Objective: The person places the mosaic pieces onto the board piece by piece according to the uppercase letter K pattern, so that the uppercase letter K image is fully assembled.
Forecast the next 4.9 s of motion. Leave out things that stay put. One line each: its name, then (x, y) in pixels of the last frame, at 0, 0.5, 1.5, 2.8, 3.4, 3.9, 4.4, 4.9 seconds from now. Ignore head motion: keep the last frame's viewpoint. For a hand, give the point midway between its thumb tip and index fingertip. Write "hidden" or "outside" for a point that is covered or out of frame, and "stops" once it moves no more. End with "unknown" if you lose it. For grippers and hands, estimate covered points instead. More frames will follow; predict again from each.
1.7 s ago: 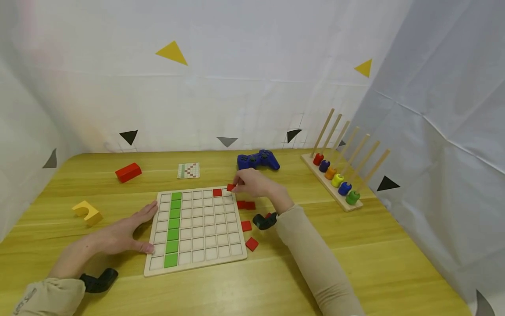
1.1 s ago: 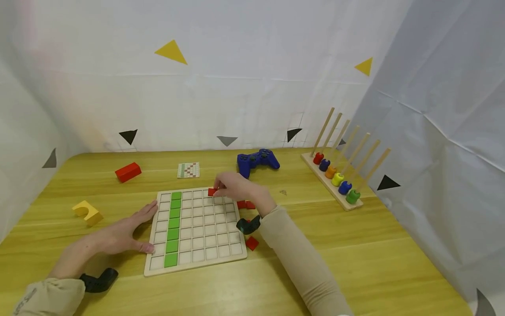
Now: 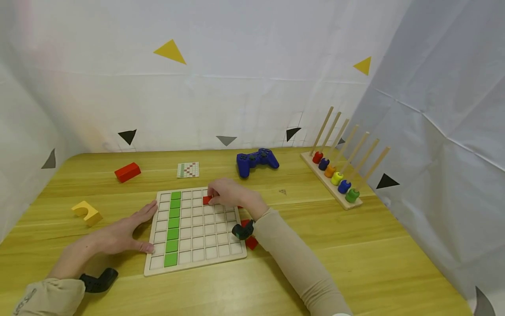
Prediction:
right hand: (214, 201) (213, 201) (214, 200) (257, 200) stops

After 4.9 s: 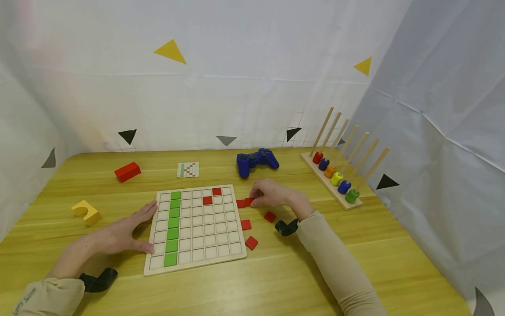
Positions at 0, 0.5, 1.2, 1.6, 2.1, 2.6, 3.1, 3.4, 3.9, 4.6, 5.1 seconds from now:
red square mosaic tile: (249, 202) (248, 200) (240, 196) (218, 195) (200, 205) (197, 210) stops
right hand: (256, 203) (256, 201) (246, 197) (226, 198) (208, 208) (204, 211) (204, 211) (204, 211) (204, 212) (214, 198) (255, 200)

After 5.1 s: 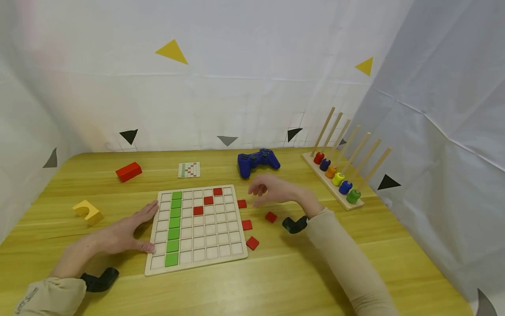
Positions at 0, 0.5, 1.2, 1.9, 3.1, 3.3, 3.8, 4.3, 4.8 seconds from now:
red square mosaic tile: (271, 217) (271, 217) (269, 216) (268, 215) (261, 212) (247, 210) (200, 213) (187, 215) (187, 221)
right hand: (256, 201) (276, 212) (275, 216) (275, 216) (269, 214) (255, 212) (210, 215) (196, 218) (195, 223)

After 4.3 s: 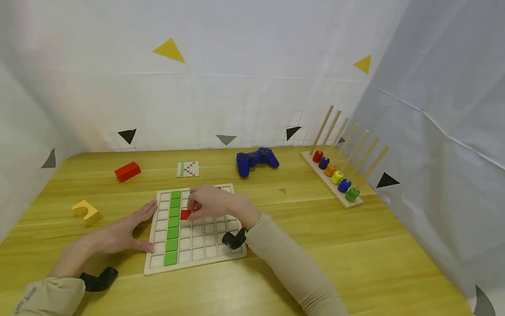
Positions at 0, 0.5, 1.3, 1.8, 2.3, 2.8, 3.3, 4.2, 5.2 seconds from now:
right hand: (194, 217) (194, 222) (193, 222) (192, 222) (192, 222) (199, 211) (243, 198) (247, 205) (248, 205)

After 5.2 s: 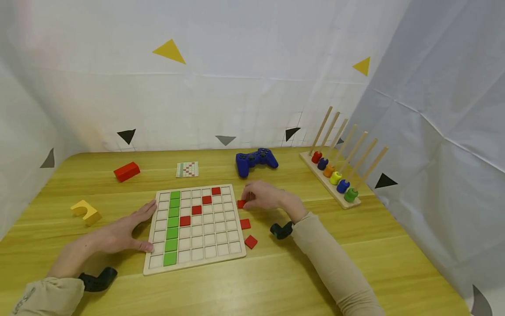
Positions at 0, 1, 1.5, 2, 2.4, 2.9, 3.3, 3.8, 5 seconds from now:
red square mosaic tile: (241, 204) (230, 199) (202, 211) (201, 215) (198, 227) stops
red square mosaic tile: (251, 242) (251, 242) (251, 242) (251, 242) (251, 242) (251, 242) (251, 242) (251, 242) (248, 231)
right hand: (248, 205) (237, 202) (210, 213) (208, 218) (204, 228) (204, 232) (205, 231) (229, 224) (253, 225)

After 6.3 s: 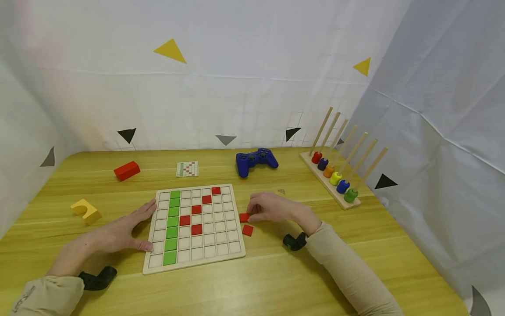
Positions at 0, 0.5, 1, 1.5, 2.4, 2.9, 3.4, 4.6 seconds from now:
red square mosaic tile: (245, 218) (243, 214) (214, 220) (210, 236) stops
right hand: (253, 219) (252, 216) (226, 223) (220, 236) (220, 239) (218, 239) (218, 239) (255, 224)

